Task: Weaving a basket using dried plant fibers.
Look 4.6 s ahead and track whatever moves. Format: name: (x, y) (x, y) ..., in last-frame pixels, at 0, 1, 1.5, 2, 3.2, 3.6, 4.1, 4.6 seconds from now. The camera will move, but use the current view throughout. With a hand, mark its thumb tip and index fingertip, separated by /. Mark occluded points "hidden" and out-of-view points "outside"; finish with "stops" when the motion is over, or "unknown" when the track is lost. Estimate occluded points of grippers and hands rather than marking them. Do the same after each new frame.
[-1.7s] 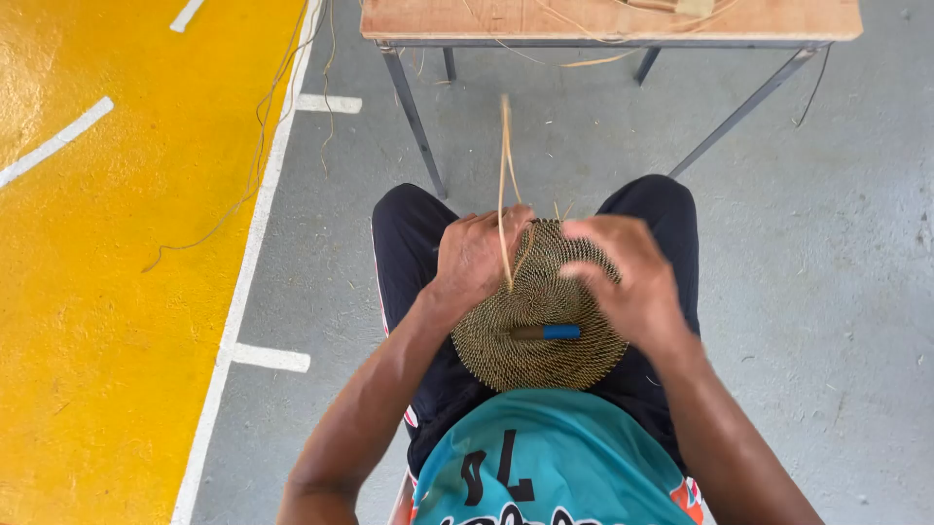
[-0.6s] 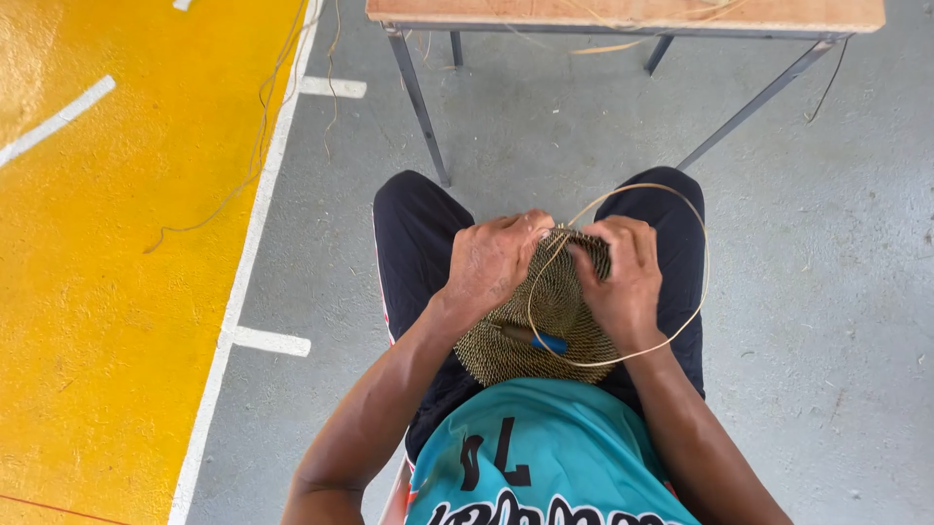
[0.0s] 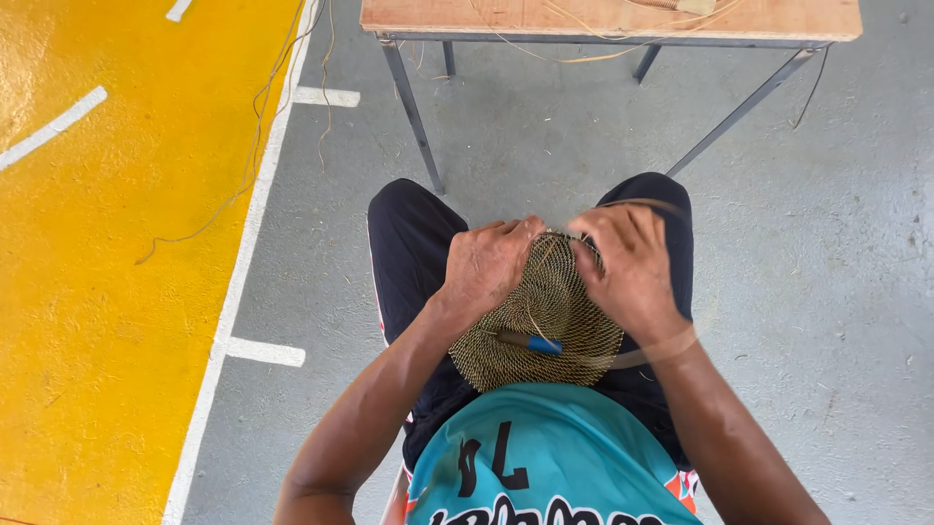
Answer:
dried fiber weaving strip: (674, 277) (531, 147) (570, 116) (490, 219) (565, 206) (554, 219) (550, 204) (557, 191)
left hand: (537, 236)/(535, 224) (527, 238)/(557, 226) (522, 236)/(555, 223) (527, 244)/(555, 225) (538, 235)/(524, 235) (536, 235)/(529, 228) (543, 235)/(539, 224) (542, 239)/(540, 224)
right hand: (574, 236)/(578, 232) (568, 227)/(572, 214) (493, 388)/(492, 351) (539, 202)/(532, 183) (555, 215)/(550, 222) (556, 220)/(543, 221) (564, 227)/(568, 205) (556, 246)/(562, 227)

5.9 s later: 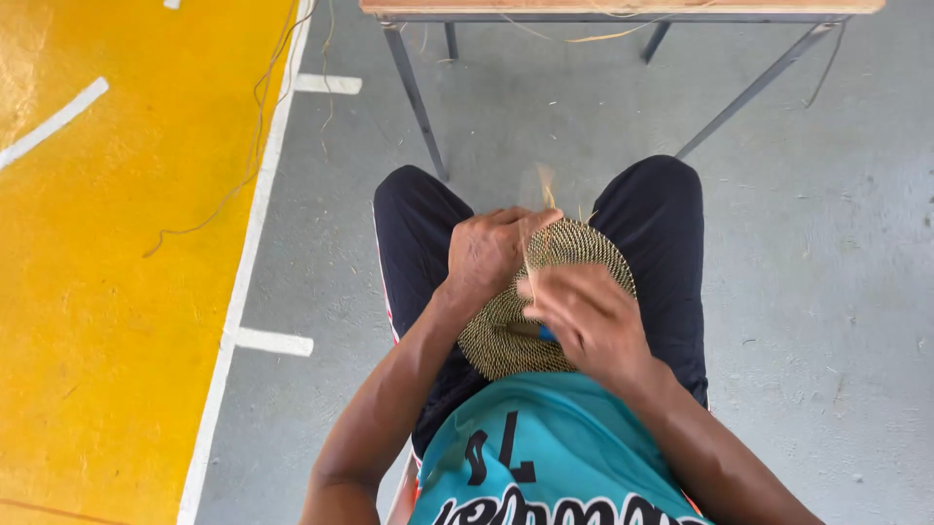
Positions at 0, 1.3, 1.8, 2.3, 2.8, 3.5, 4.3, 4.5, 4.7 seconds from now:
dried fiber weaving strip: (528, 248) (535, 56) (503, 130) (520, 299) (571, 216) (594, 209) (570, 180) (563, 170) (561, 168)
left hand: (550, 239)/(555, 212) (530, 228)/(552, 213) (535, 226)/(554, 209) (538, 225)/(555, 206) (536, 224)/(545, 193) (543, 230)/(539, 215) (539, 229)/(538, 222) (544, 229)/(541, 220) (536, 230)/(556, 209)
right hand: (531, 323)/(525, 317) (570, 201)/(561, 199) (577, 208)/(573, 200) (484, 423)/(487, 424) (545, 188)/(539, 185) (553, 206)/(549, 213) (563, 228)/(563, 218) (555, 200)/(561, 195) (546, 208)/(552, 211)

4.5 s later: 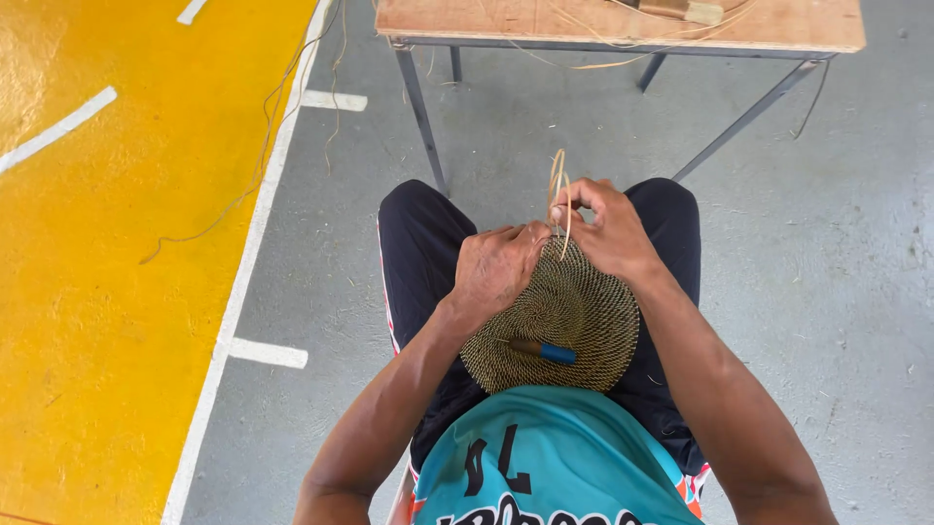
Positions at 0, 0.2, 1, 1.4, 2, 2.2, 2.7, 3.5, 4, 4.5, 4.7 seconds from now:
dried fiber weaving strip: (563, 182) (562, 180) (562, 216) (498, 282) (652, 282) (612, 354) (671, 318) (694, 277) (650, 197) (675, 125) (639, 107)
left hand: (545, 239)/(542, 230) (537, 241)/(557, 220) (537, 243)/(555, 219) (537, 234)/(548, 215) (557, 263)/(559, 241) (547, 275)/(522, 258) (543, 265)/(541, 246) (555, 241)/(550, 240) (551, 240)/(551, 233) (548, 243)/(562, 231) (548, 240)/(563, 232)
right hand: (556, 211)/(561, 207) (547, 219)/(552, 222) (536, 286)/(535, 271) (507, 376)/(515, 368) (579, 266)/(585, 253) (584, 282)/(594, 268) (583, 271)/(589, 260) (591, 254)/(593, 246) (578, 253)/(580, 249) (573, 246)/(580, 246) (579, 236)/(582, 233)

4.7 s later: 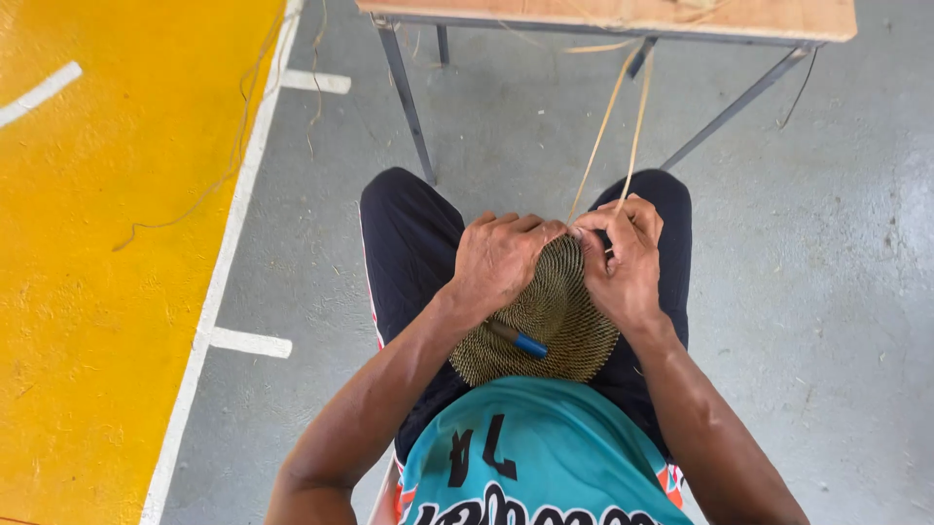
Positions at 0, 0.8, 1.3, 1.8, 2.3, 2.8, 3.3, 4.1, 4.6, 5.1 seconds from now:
dried fiber weaving strip: (642, 102) (562, 141) (536, 229) (600, 237) (572, 207) (588, 175) (558, 183) (555, 254) (522, 160) (627, 59)
right hand: (576, 231)/(579, 228) (560, 246)/(558, 243) (550, 185)/(544, 173) (564, 211)/(562, 210) (586, 207)/(582, 199) (575, 223)/(575, 221) (574, 237)/(575, 224) (535, 318)/(521, 314) (559, 279)/(562, 251) (567, 204)/(565, 202)

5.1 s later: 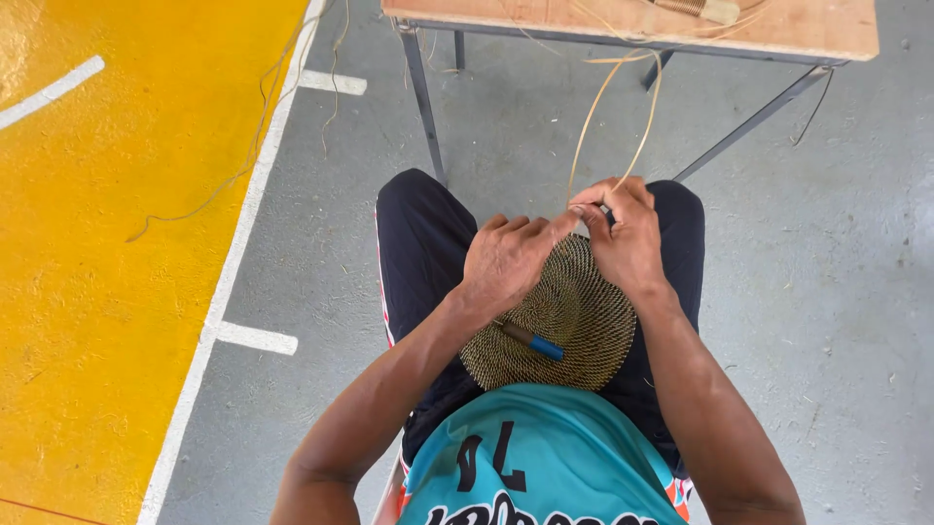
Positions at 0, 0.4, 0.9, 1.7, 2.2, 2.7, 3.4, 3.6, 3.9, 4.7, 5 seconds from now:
round woven basket: (549, 314) (541, 314) (533, 326) (547, 311) (549, 314) (545, 309) (551, 310) (550, 309) (544, 312) (550, 305) (540, 310)
dried fiber weaving strip: (642, 66) (561, 116) (538, 286) (600, 237) (601, 242) (606, 218) (591, 218) (588, 191) (581, 184) (544, 258) (549, 184)
left hand: (548, 236)/(569, 211) (544, 237)/(564, 221) (556, 261)/(564, 233) (543, 234)/(551, 215) (545, 234)/(547, 222) (552, 232)/(555, 220) (549, 236)/(567, 224) (546, 235)/(569, 222) (548, 238)/(564, 227) (550, 235)/(555, 219) (545, 235)/(549, 223)
right hand: (579, 206)/(577, 204) (569, 244)/(570, 232) (542, 275)/(540, 281) (567, 209)/(567, 206) (565, 216)/(565, 211) (639, 203)/(650, 187) (566, 212)/(575, 213) (567, 221)/(571, 212) (565, 257)/(564, 251) (541, 337)/(529, 323) (553, 273)/(562, 237)

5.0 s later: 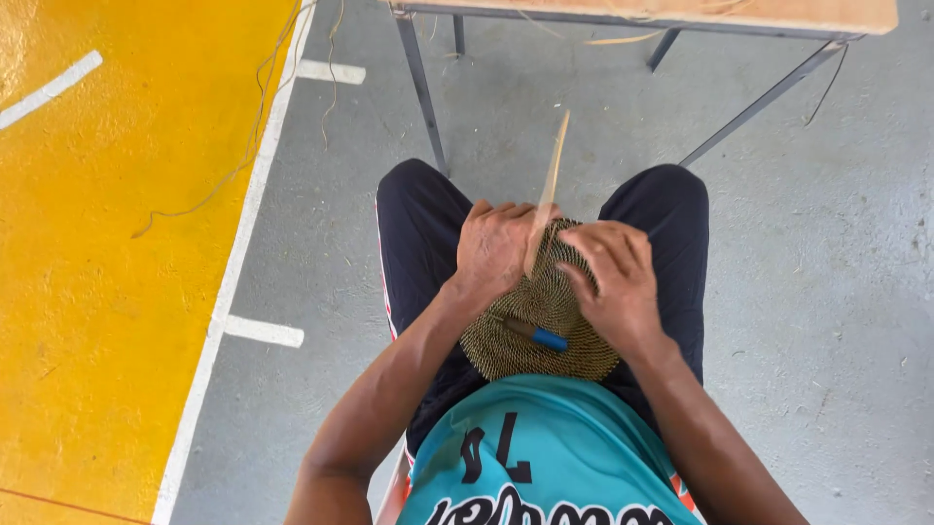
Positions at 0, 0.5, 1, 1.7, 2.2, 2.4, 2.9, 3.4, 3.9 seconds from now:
dried fiber weaving strip: (553, 175) (639, 57) (578, 103) (541, 224) (584, 229) (582, 232) (574, 187) (575, 189) (566, 181)
right hand: (556, 266)/(566, 230) (573, 189)/(573, 189) (559, 237)/(561, 228) (555, 189)/(546, 180) (563, 205)/(561, 202) (559, 212)/(558, 209) (615, 202)/(627, 186) (573, 205)/(576, 204) (554, 249)/(555, 232)

